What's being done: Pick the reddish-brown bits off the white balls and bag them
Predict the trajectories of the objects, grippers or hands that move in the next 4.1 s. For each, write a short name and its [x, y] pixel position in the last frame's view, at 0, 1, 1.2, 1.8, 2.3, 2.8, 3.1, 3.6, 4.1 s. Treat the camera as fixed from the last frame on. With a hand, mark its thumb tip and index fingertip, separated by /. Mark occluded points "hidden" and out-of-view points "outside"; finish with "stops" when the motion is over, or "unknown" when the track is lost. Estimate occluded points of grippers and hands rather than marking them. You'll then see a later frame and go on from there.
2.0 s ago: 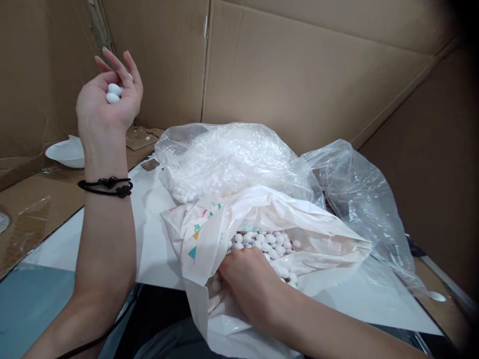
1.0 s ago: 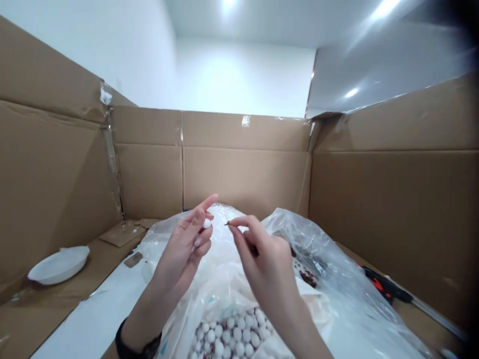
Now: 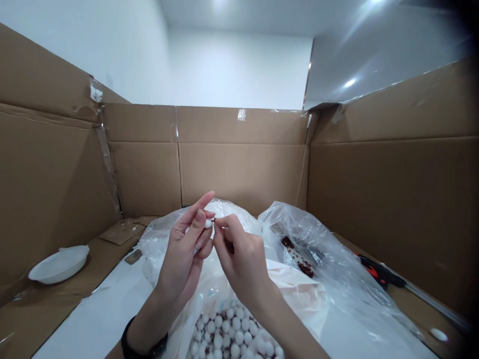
handful of white balls: [207, 224] [199, 233] [199, 234] [212, 242] [221, 252] [199, 226] [205, 215] [212, 224] [216, 231]
handful of reddish-brown bits: [213, 219] hidden hidden [256, 218] [244, 221] [232, 226] [234, 231] [243, 220] [245, 232]
left hand: [207, 209]/[210, 196] [212, 215]/[211, 201] [212, 216]/[211, 202] [231, 230]/[243, 218] [242, 244]/[254, 240] [219, 213]/[223, 221] [211, 213]/[214, 209] [225, 220]/[212, 214] [231, 228]/[217, 211]
right hand: [219, 230]/[214, 237] [213, 234]/[212, 242] [211, 237]/[208, 247] [251, 210]/[258, 204] [240, 211]/[243, 199] [228, 209]/[228, 200] [223, 211]/[227, 204] [227, 210]/[225, 208] [229, 217]/[219, 220]

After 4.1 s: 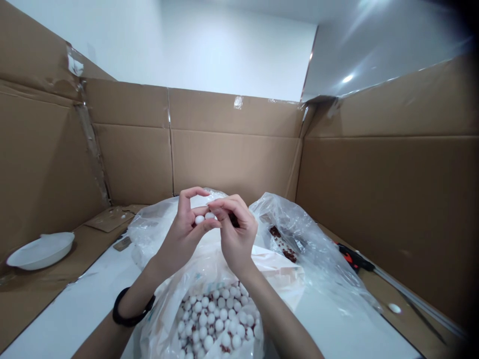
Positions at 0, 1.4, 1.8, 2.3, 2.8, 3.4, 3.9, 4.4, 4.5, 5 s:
handful of white balls: [204, 218] [202, 216] [200, 215] hidden hidden [188, 210] stops
handful of reddish-brown bits: [234, 219] [235, 213] [240, 213] [236, 212] [225, 217] [218, 222] [216, 224] [219, 221] [220, 220] [219, 228]
left hand: [220, 215]/[207, 199] [211, 211]/[208, 210] [209, 207]/[208, 218] [229, 234]/[234, 244] [212, 211]/[217, 210] [206, 204]/[206, 208] [204, 200]/[205, 203] [211, 218]/[213, 222] [211, 217]/[212, 221] [206, 206]/[207, 210]
right hand: [218, 205]/[208, 207] [245, 188]/[229, 191] [236, 201]/[239, 193] [232, 201]/[229, 189] [219, 208]/[213, 194] [213, 206]/[213, 201] [210, 207]/[208, 201] [219, 207]/[211, 196] [219, 207]/[211, 195] [211, 196]/[220, 220]

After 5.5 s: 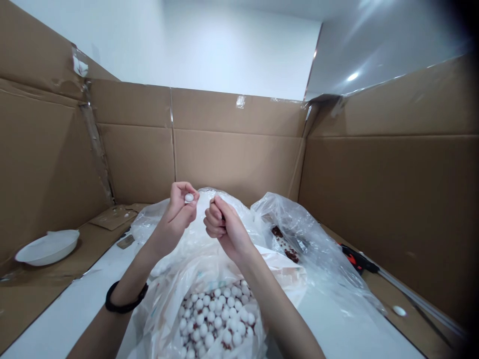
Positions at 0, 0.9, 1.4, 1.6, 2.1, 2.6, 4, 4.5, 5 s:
handful of white balls: [189, 198] [207, 209] [207, 211] [206, 213] [209, 212] hidden hidden [180, 212] [181, 203]
handful of reddish-brown bits: [223, 221] hidden hidden hidden [239, 214] [233, 214] hidden [219, 219] [218, 219]
left hand: [199, 197]/[193, 195] [210, 214]/[208, 211] [209, 213]/[209, 214] [210, 213]/[209, 218] [213, 212]/[209, 211] [218, 217]/[225, 215] [207, 208]/[210, 210] [188, 196]/[186, 186] [184, 199]/[183, 196]
right hand: [214, 194]/[221, 218] [217, 198]/[225, 225] [214, 201]/[213, 227] [212, 201]/[212, 228] [236, 197]/[244, 203] [234, 202]/[223, 190] [215, 195]/[225, 219] [209, 199]/[217, 221] [209, 197]/[215, 219]

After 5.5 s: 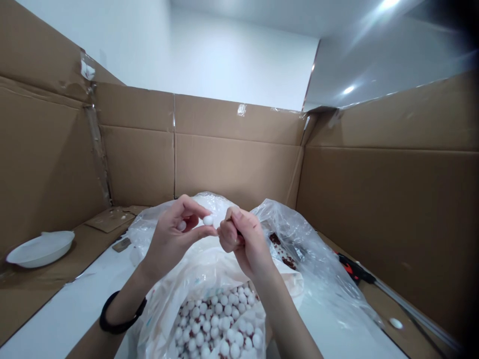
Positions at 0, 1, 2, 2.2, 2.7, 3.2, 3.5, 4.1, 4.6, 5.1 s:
handful of white balls: [207, 220] [212, 222] [213, 220] [213, 220] [214, 221] [216, 220] [215, 221] [195, 207] hidden hidden
handful of reddish-brown bits: [239, 236] [226, 222] [222, 224] [222, 223] [221, 223] [230, 222] [234, 222] [241, 221] [241, 218] [226, 227]
left hand: [217, 225]/[205, 219] [216, 227]/[211, 220] [209, 222]/[214, 218] [211, 221]/[214, 219] [212, 224]/[213, 221] [212, 221]/[213, 219] [210, 223]/[212, 222] [196, 209]/[202, 206] [221, 252]/[215, 269] [217, 218]/[221, 218]
right hand: [233, 206]/[235, 238] [233, 212]/[225, 246] [231, 215]/[221, 246] [228, 216]/[220, 245] [224, 214]/[225, 246] [224, 212]/[228, 241] [220, 212]/[224, 239] [237, 204]/[243, 213] [235, 207]/[234, 194] [223, 209]/[217, 198]

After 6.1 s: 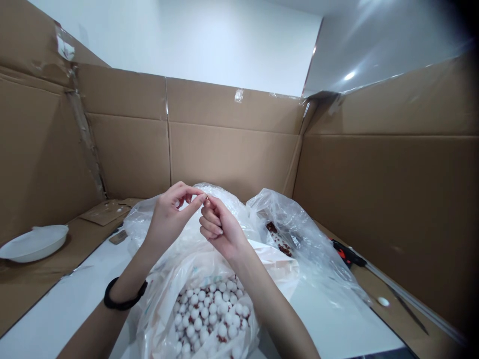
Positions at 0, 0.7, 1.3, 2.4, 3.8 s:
handful of white balls: hidden [191, 201] [197, 203] [196, 208] [198, 220]
handful of reddish-brown bits: [208, 199] [198, 204] hidden hidden hidden
left hand: [203, 196]/[205, 199] [166, 179]/[187, 173] [199, 196]/[207, 177] [195, 194]/[186, 166] [204, 208]/[168, 154]
right hand: [209, 194]/[212, 208] [204, 196]/[205, 213] [205, 196]/[207, 213] [198, 204]/[201, 217] [195, 224]/[193, 218]

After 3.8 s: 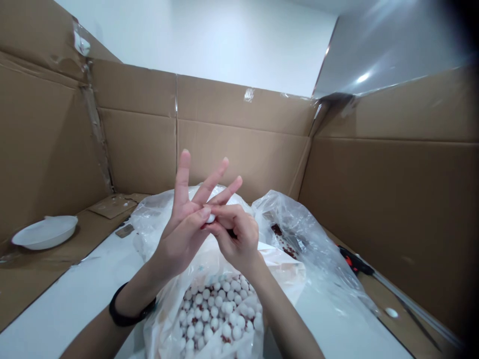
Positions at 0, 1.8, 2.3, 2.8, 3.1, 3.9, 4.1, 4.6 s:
handful of white balls: hidden hidden hidden [174, 212] [182, 202] [216, 224] [214, 223] [214, 214]
left hand: [218, 206]/[182, 150] [178, 213]/[183, 224] unknown
right hand: [206, 221]/[204, 215] [283, 198]/[295, 195] [282, 188]/[291, 183] [282, 177]/[285, 180] [279, 167]/[266, 182] [238, 213]/[243, 244] [233, 211]/[238, 240] [222, 203]/[223, 225]

